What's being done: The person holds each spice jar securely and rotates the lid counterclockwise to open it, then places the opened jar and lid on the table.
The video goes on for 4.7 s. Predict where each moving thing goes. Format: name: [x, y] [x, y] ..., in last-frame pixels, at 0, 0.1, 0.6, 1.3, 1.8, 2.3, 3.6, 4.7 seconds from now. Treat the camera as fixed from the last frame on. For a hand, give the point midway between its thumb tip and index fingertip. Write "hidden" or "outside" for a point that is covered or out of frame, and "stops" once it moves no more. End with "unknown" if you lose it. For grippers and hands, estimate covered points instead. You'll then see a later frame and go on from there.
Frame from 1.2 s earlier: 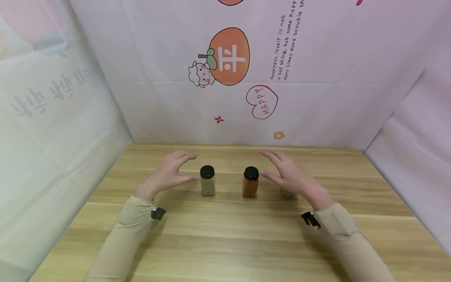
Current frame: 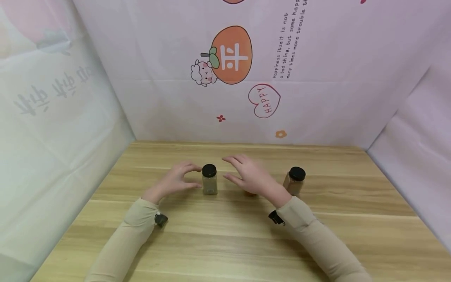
right hand: [227, 167] [224, 168] [216, 169] stops

